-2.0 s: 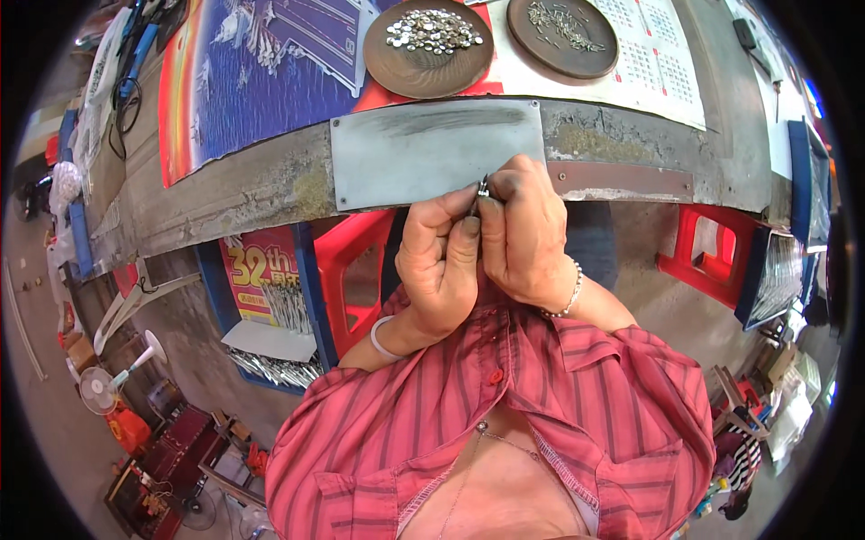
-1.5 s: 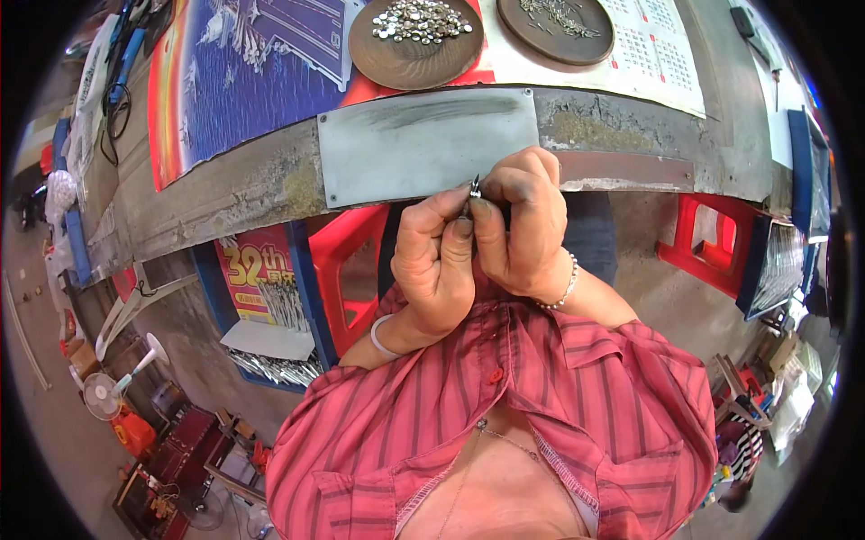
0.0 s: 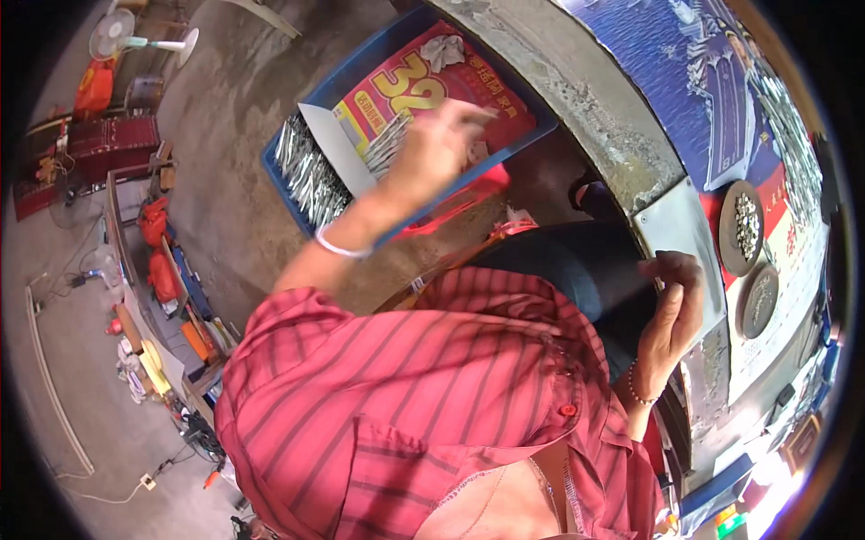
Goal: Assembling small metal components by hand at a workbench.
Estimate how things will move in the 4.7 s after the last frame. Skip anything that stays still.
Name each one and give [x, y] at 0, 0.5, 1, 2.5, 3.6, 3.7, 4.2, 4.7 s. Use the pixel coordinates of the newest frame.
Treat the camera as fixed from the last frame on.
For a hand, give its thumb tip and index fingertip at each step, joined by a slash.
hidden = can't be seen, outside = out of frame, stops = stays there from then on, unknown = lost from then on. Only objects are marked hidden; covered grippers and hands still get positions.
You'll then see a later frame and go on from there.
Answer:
slim metal tweezer-like tool: [767, 250] [767, 250] [752, 224] [695, 333] [697, 338] [698, 340] [693, 367] [699, 372]
left hand: [472, 135]/[482, 119] [566, 90]/[569, 82] [753, 234]/[754, 222] [686, 337]/[695, 330] [692, 337]/[694, 332] [694, 338]/[695, 333] [686, 364]/[700, 353] [685, 368]/[701, 355]
right hand: [677, 280]/[660, 265] [684, 341]/[688, 338] [687, 380]/[692, 382] [770, 323]/[772, 323] [782, 324]/[779, 313] [774, 333]/[771, 326] [720, 364]/[721, 345] [714, 371]/[718, 356]

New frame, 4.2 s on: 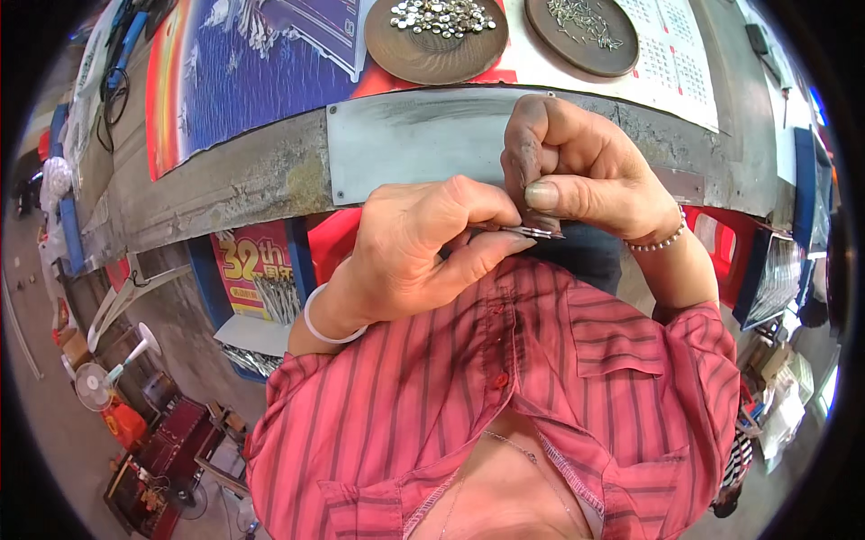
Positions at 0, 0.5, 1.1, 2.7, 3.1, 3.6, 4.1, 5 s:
slim metal tweezer-like tool: [527, 232] [522, 241] [510, 239] [403, 149] [456, 146] [488, 169] [502, 154] [503, 178]
left hand: [518, 239]/[503, 219] [513, 250]/[495, 228] [488, 250]/[481, 226] [411, 175]/[415, 152] [450, 176]/[462, 133] [491, 208]/[491, 165] [497, 206]/[500, 161] [491, 192]/[483, 161]
right hand: [534, 200]/[519, 173] [524, 227]/[527, 191] [501, 232]/[494, 215] [481, 101]/[473, 79] [482, 163]/[489, 152] [495, 179]/[504, 158] [486, 168]/[509, 170] [493, 169]/[571, 78]

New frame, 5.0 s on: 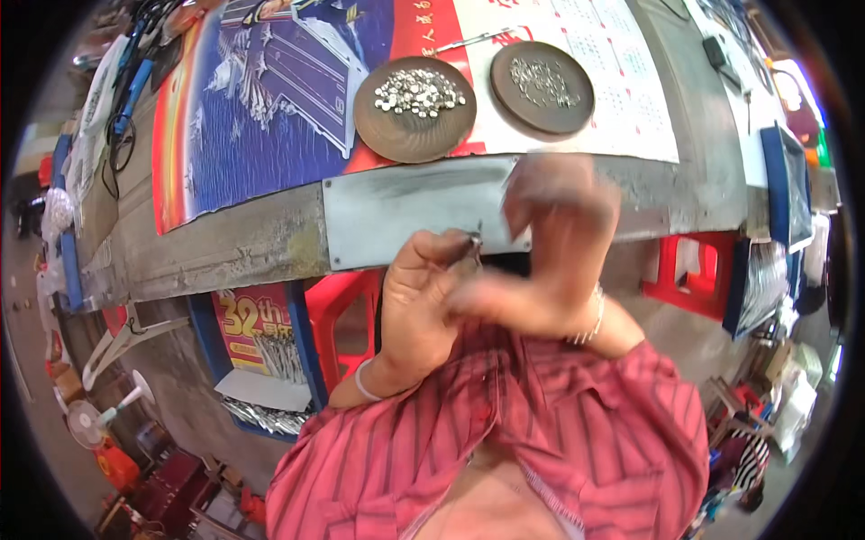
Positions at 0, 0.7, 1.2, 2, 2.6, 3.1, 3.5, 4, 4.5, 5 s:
slim metal tweezer-like tool: [476, 244] [488, 179] [509, 180] [480, 238] [469, 254] [464, 250] [463, 247] [462, 292] [340, 301] hidden
left hand: [468, 256]/[460, 229] [457, 195]/[476, 175] [467, 196]/[488, 181] [471, 267]/[470, 222] [459, 280]/[450, 243] [454, 285]/[450, 239] [450, 288]/[454, 245] [448, 325]/[436, 280] [344, 329]/[326, 304] [225, 358]/[214, 352]
right hand: [467, 238]/[527, 153] [578, 203]/[591, 201] [570, 207]/[585, 205] [466, 248]/[489, 233] [462, 268]/[480, 256] [458, 271]/[472, 259] [454, 274]/[469, 263] [458, 289]/[465, 277] [405, 277]/[392, 280] [436, 302]/[432, 278]

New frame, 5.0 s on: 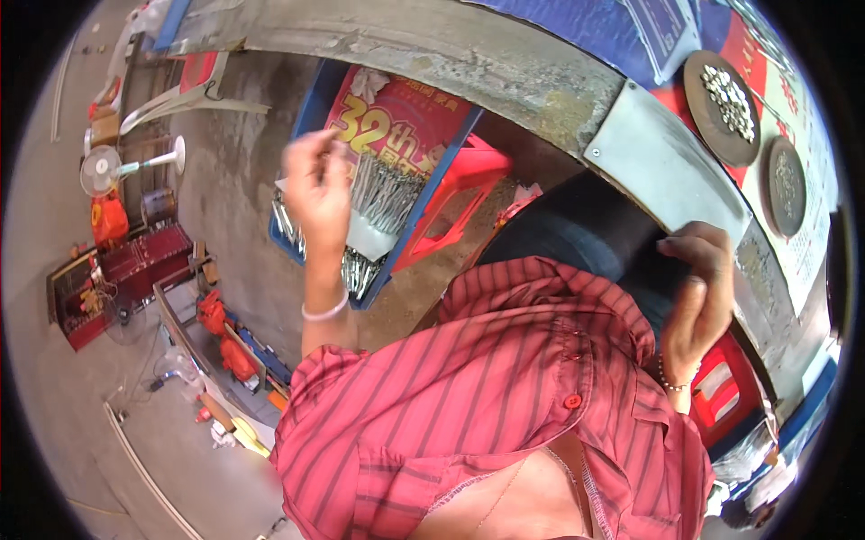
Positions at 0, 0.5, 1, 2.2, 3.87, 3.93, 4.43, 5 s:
slim metal tweezer-like tool: [777, 115] [777, 115] [777, 115] [759, 172] [713, 250] [713, 248] [717, 268] [720, 292]
right hand: [692, 274]/[681, 248] [818, 255]/[820, 247] [786, 190]/[793, 188] [796, 187]/[796, 171] [733, 272]/[741, 263] [729, 272]/[741, 264] [727, 281]/[746, 272] [730, 318]/[733, 307]

